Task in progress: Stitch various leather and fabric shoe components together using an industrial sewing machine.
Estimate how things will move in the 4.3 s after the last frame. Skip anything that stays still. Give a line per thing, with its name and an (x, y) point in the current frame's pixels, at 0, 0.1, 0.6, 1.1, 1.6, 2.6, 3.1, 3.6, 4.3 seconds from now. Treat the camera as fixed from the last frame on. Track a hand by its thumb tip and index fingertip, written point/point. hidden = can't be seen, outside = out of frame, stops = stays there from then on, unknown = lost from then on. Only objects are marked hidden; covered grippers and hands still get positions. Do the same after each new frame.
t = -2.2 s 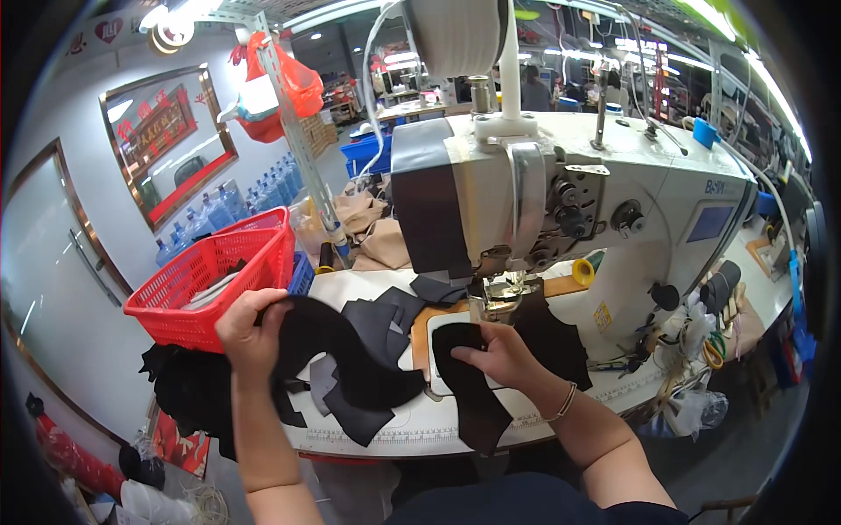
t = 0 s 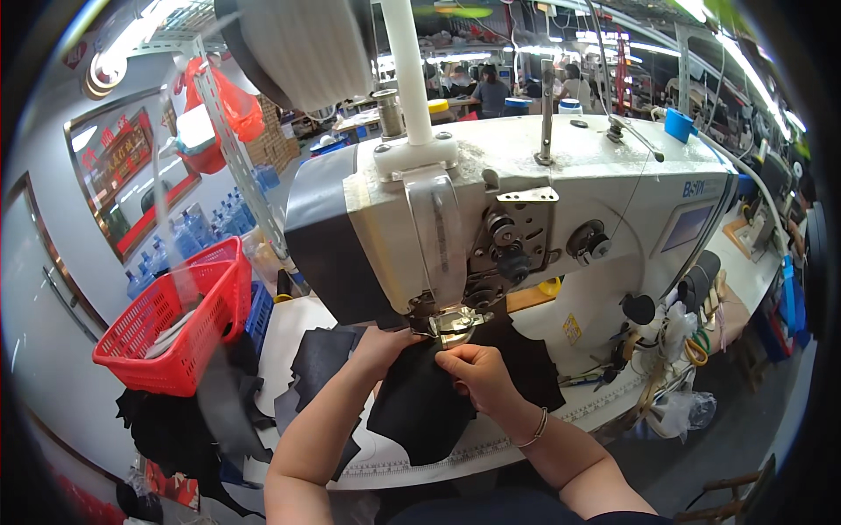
black curved leather shoe piece: (420, 400) (420, 401) (423, 401) (432, 408) (424, 413) (425, 412) (439, 415) (435, 397) (416, 378)
left hand: (417, 330)/(421, 328) (417, 335)/(419, 326) (422, 334)/(427, 323) (432, 442)/(439, 424) (437, 440)/(436, 421) (430, 438)/(427, 419) (440, 445)/(431, 424) (430, 412)/(418, 384) (397, 351)/(405, 338)
right hand: (440, 357)/(437, 365) (439, 358)/(436, 365) (443, 375)/(445, 374) (461, 424)/(463, 418) (497, 432)/(498, 431) (494, 437)/(503, 435) (507, 444)/(516, 439) (497, 410)/(508, 407) (458, 381)/(468, 385)

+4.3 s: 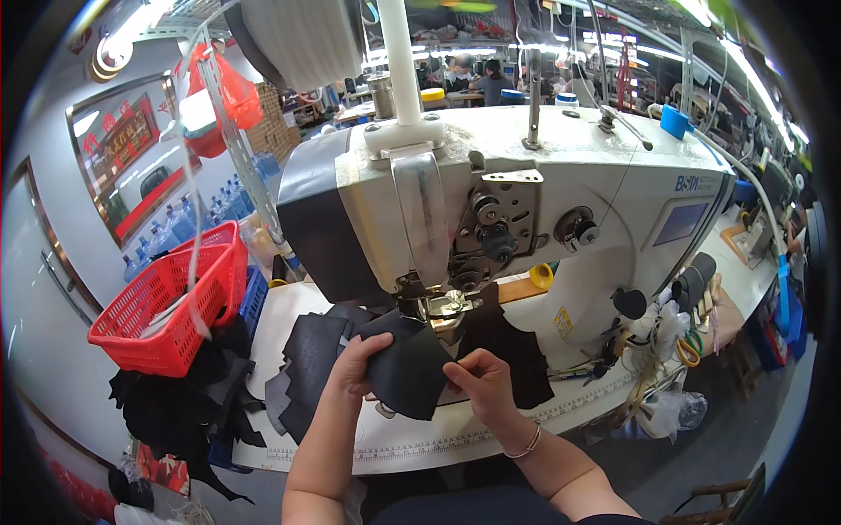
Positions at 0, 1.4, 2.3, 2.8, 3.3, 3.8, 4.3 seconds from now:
black curved leather shoe piece: (407, 365) (384, 334) (385, 318) (385, 301) (386, 286) (386, 286) hidden
black curved leather shoe piece: (310, 367) (310, 367) (310, 367) (310, 367) (310, 367) (331, 382) (318, 379)
dark brown fabric shoe piece: (513, 352) (513, 352) (513, 352) (513, 352) (506, 355) (500, 361) (496, 355)
left hand: (388, 336)/(397, 324) (413, 347)/(409, 337) (407, 320)/(403, 320) (364, 231)/(370, 228) (391, 315)/(389, 307) (344, 325)/(345, 308) (303, 312)/(303, 306)
right hand: (448, 367)/(458, 372) (436, 342)/(435, 349) (459, 368)/(459, 373) (501, 313)/(506, 315) (487, 309)/(503, 294) (496, 296)/(503, 296) (483, 306)/(496, 290)

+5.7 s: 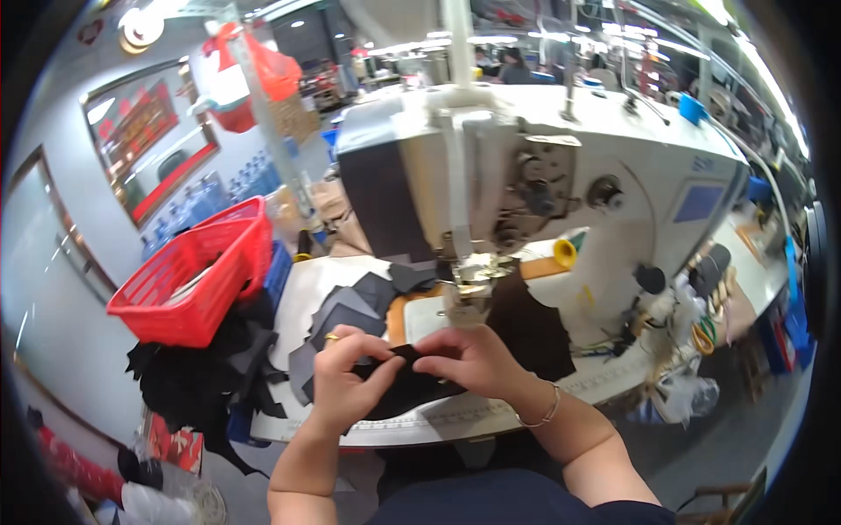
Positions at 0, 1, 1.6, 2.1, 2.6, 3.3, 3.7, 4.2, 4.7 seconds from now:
black curved leather shoe piece: (401, 391) (387, 397) (413, 380) (455, 334) (448, 333) (458, 352) (484, 358) stops
left hand: (396, 361)/(387, 358) (407, 356)/(400, 351) (421, 337)/(416, 334) (436, 283)/(441, 281) (435, 286)/(440, 279) (436, 398)/(446, 380) (455, 401)/(453, 383) (460, 402)/(451, 383) (452, 401)/(446, 381)

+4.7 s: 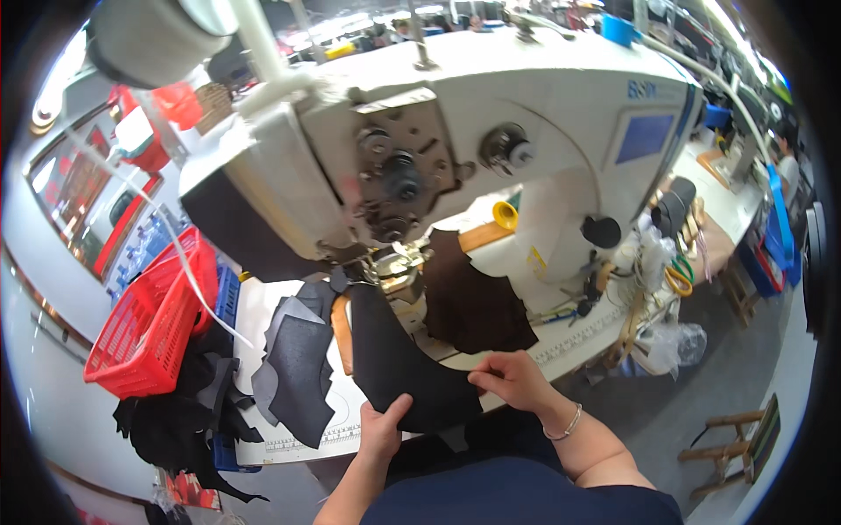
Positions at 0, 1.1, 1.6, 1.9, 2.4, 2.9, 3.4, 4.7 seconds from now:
black curved leather shoe piece: (401, 367) (386, 349) (370, 337) (351, 322) (347, 314) (337, 298) (335, 297) (342, 288)
left hand: (409, 400)/(401, 379) (378, 356)/(374, 335) (350, 315)/(358, 299) (314, 344)/(356, 305) (390, 326)/(385, 317) (378, 307)/(377, 304) (380, 306)/(377, 303) (350, 272)/(353, 267)
right hand: (472, 380)/(475, 382) (453, 344)/(452, 347) (419, 328)/(419, 333) (408, 315)/(407, 320) (407, 314)/(410, 321) (391, 302)/(392, 310) (395, 299)/(395, 307) (453, 287)/(452, 293)

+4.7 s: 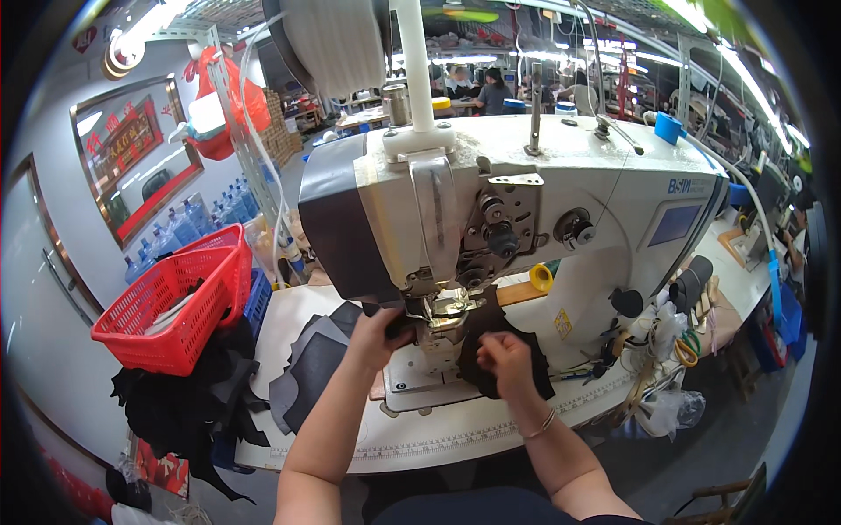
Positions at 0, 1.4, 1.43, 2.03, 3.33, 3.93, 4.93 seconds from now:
black curved leather shoe piece: (388, 318) (369, 295) (369, 295) (369, 295) hidden hidden hidden
black curved leather shoe piece: (315, 371) (305, 403) (303, 401) (263, 438) (363, 418) (426, 376) (406, 382)
dark brown fabric shoe piece: (497, 341) (546, 372) (546, 384) (380, 356) hidden hidden hidden
left hand: (397, 304)/(399, 300) (348, 362)/(350, 347) (345, 361)/(346, 349) (309, 405)/(312, 397) (379, 364)/(372, 354) (418, 321)/(422, 311) (418, 330)/(419, 320)
right hand: (486, 334)/(483, 339) (565, 352)/(558, 338) (560, 365)/(553, 355) (382, 345)/(383, 332) (396, 364)/(391, 363) (438, 348)/(433, 355) (443, 389)/(450, 383)

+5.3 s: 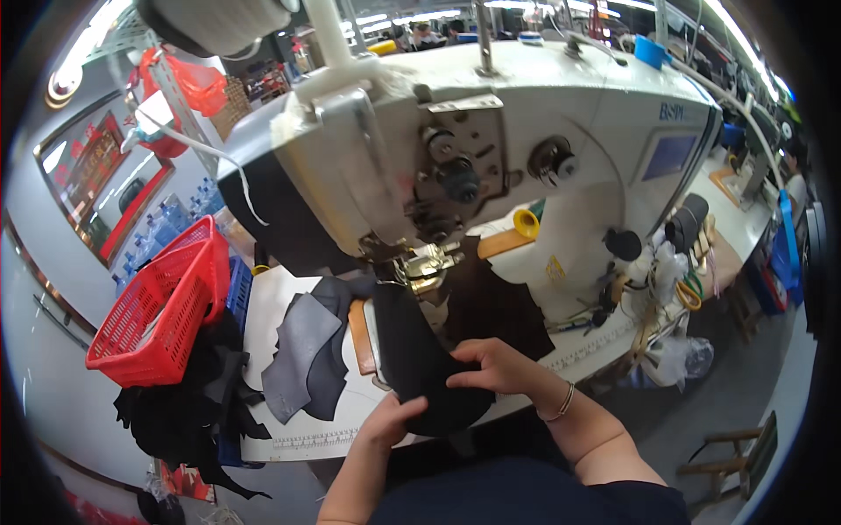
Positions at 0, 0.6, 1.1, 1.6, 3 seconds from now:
black curved leather shoe piece: (418, 361) (412, 364) (414, 367) (420, 370) (383, 329)
left hand: (423, 402)/(431, 378) (428, 395)/(416, 365) (425, 397)/(414, 369) (426, 396)/(417, 368) (408, 358)/(401, 329)
right hand: (454, 382)/(446, 365) (482, 384)/(483, 378) (488, 382)/(491, 384) (494, 380)/(497, 380) (433, 329)/(437, 330)

